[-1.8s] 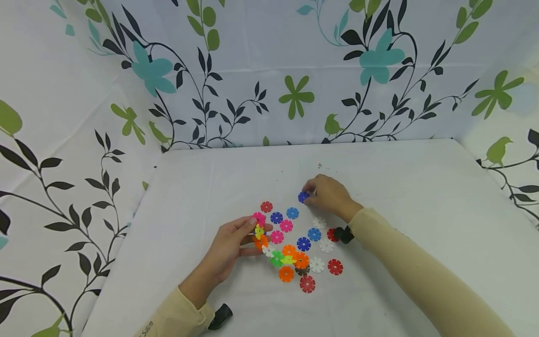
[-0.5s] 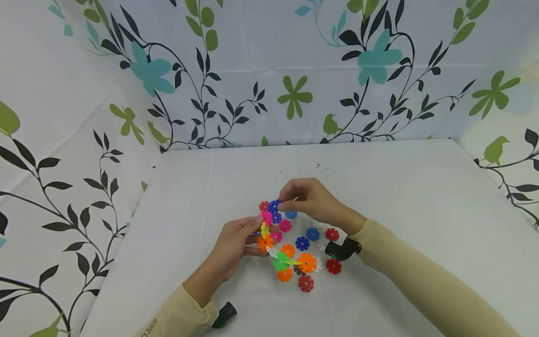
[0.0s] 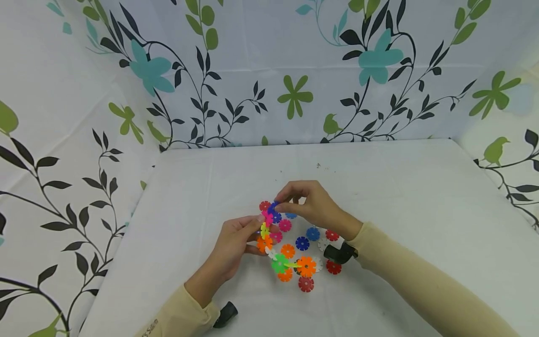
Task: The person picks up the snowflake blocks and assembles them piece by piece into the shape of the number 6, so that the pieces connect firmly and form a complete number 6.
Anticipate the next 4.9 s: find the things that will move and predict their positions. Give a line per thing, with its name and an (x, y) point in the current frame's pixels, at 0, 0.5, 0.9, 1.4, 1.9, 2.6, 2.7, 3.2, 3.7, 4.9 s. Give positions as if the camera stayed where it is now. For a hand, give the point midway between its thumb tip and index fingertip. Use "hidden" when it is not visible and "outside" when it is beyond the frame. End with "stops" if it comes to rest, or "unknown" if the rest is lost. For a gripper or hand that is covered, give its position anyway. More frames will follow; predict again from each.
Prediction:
multicolored snowflake block chain: (266, 246) (270, 249) (272, 257) (267, 243) (265, 230) (270, 229) (269, 230) (266, 243) (268, 250) (273, 249)
dark blue snowflake block: (273, 207) (275, 212) (275, 218) (257, 211) (247, 204) (248, 207) (248, 208) (252, 212) (261, 216) (274, 219)
red snowflake block: (332, 235) (332, 235) (332, 235) (332, 235) (332, 235) (333, 234) (332, 234) (328, 231) (303, 212) (271, 209)
left hand: (263, 220) (265, 224) (271, 223) (258, 215) (248, 208) (251, 209) (251, 209) (253, 213) (261, 215) (272, 218)
right hand: (272, 206) (273, 212) (273, 216) (292, 200) (318, 223) (327, 233) (327, 233) (322, 228) (298, 209) (272, 206)

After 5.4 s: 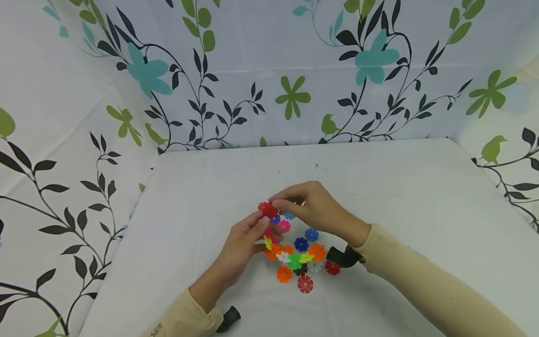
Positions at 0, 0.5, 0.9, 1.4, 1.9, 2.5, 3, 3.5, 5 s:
multicolored snowflake block chain: (274, 252) (269, 251) (269, 246) (264, 249) (276, 242) (281, 248) (280, 263) (283, 268) (276, 276)
dark blue snowflake block: (274, 220) (251, 227) (248, 224) (247, 223) (258, 221) (261, 224) (265, 229) (270, 232) (269, 236)
red snowflake block: (269, 210) (250, 215) (249, 213) (247, 211) (257, 211) (259, 214) (267, 217) (272, 220) (276, 226)
white snowflake block: (316, 222) (316, 222) (316, 222) (315, 221) (315, 222) (317, 217) (295, 205) (284, 208) (282, 216)
left hand: (269, 217) (252, 218) (250, 214) (248, 211) (253, 212) (256, 214) (263, 218) (267, 220) (270, 223)
right hand: (268, 202) (295, 198) (304, 202) (309, 218) (311, 221) (311, 218) (293, 205) (283, 208) (281, 217)

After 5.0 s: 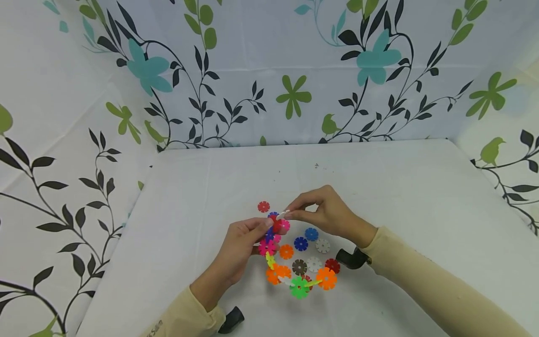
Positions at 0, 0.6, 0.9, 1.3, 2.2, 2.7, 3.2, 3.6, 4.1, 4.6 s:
multicolored snowflake block chain: (276, 275) (274, 278) (269, 277) (280, 275) (263, 274) (266, 276) (266, 277) (268, 276) (264, 274) (261, 269)

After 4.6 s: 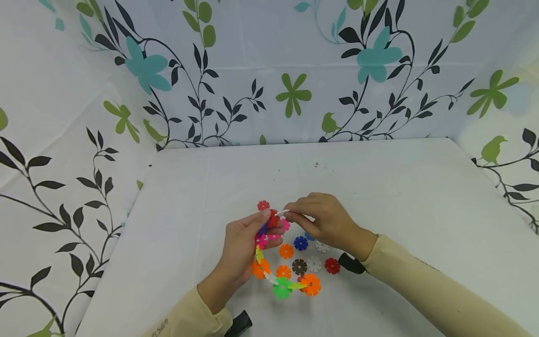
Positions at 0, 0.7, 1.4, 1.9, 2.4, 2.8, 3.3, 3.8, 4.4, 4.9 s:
multicolored snowflake block chain: (261, 269) (261, 272) (280, 264) (276, 253) (275, 258) (276, 259) (281, 266) (282, 272) stops
dark blue snowflake block: (263, 229) (263, 233) (264, 238) (250, 236) (247, 237) (249, 238) (255, 241) (259, 244) (261, 244) hidden
red snowflake block: (272, 219) (272, 226) (265, 226) (248, 224) (244, 224) (245, 225) (253, 229) (257, 232) (260, 234) hidden
white snowflake block: (281, 214) (278, 220) (270, 215) (250, 213) (248, 213) (247, 214) (255, 218) (262, 221) (267, 218) (268, 222)
light blue snowflake block: (289, 211) (289, 211) (289, 211) (289, 211) (289, 211) (292, 212) (281, 206) (276, 208) (277, 212) (277, 215)
left hand: (270, 213) (271, 217) (264, 215) (250, 213) (247, 210) (247, 211) (255, 213) (262, 217) (268, 219) (268, 220)
right hand: (280, 217) (280, 223) (293, 198) (300, 207) (283, 211) (286, 214) (276, 203) (274, 204) (273, 208) (272, 211)

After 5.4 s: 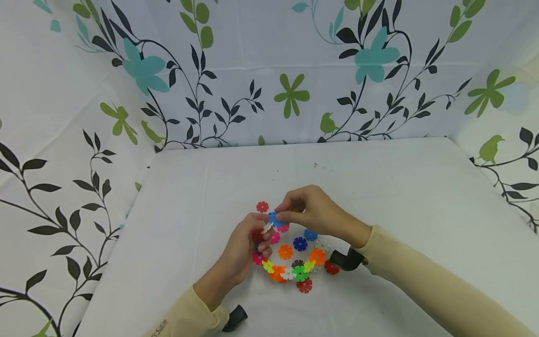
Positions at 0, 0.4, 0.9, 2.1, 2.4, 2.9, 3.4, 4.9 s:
multicolored snowflake block chain: (278, 272) (276, 272) (279, 275) (268, 246) (268, 256) (278, 254) (298, 250) (300, 283)
dark blue snowflake block: hidden hidden hidden (246, 234) (244, 236) (250, 236) (268, 241) (273, 254)
red snowflake block: hidden hidden hidden (242, 223) (241, 226) (242, 227) (259, 233) (268, 241)
white snowflake block: (268, 227) (269, 226) (271, 230) (244, 212) (240, 214) (241, 217) (256, 220) (272, 228)
light blue snowflake block: (276, 219) (277, 220) (278, 221) (249, 201) (245, 203) (243, 205) (255, 209) (277, 217)
light blue snowflake block: (311, 235) (311, 235) (311, 235) (311, 233) (312, 234) (308, 238) (303, 227) (292, 206)
left hand: (263, 221) (263, 222) (265, 224) (244, 202) (241, 201) (241, 202) (253, 207) (273, 217)
right hand: (273, 218) (275, 218) (277, 221) (306, 232) (307, 236) (305, 237) (300, 223) (294, 206)

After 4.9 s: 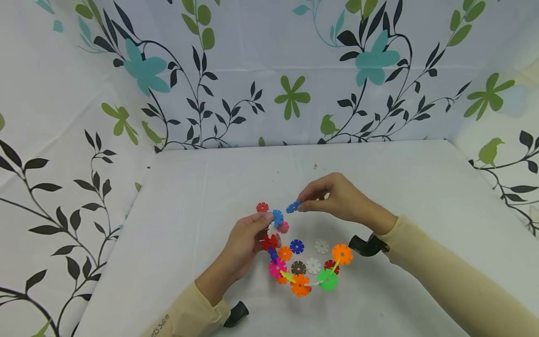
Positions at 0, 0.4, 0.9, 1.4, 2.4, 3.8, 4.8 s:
multicolored snowflake block chain: (300, 285) (299, 287) (296, 291) (296, 284) (298, 254) (287, 259) (298, 289)
dark blue snowflake block: (273, 255) (272, 255) (271, 261) (272, 262) (267, 248) (265, 252) (269, 266)
red snowflake block: (269, 242) (268, 243) (267, 247) (267, 249) (257, 242) (257, 242) (262, 253)
white snowflake block: (272, 229) (272, 231) (272, 234) (270, 237) (253, 231) (257, 231) (264, 240)
light blue snowflake block: (277, 218) (279, 220) (280, 224) (276, 225) (250, 219) (260, 222) (270, 229)
light blue snowflake block: (293, 207) (289, 210) (286, 217) (284, 217) (255, 208) (265, 214) (277, 220)
white snowflake block: (322, 246) (322, 246) (322, 246) (322, 246) (322, 246) (320, 201) (293, 209)
left hand: (273, 218) (275, 218) (276, 222) (273, 222) (249, 209) (259, 211) (268, 220)
right hand: (294, 207) (289, 212) (287, 218) (288, 211) (318, 245) (316, 203) (294, 207)

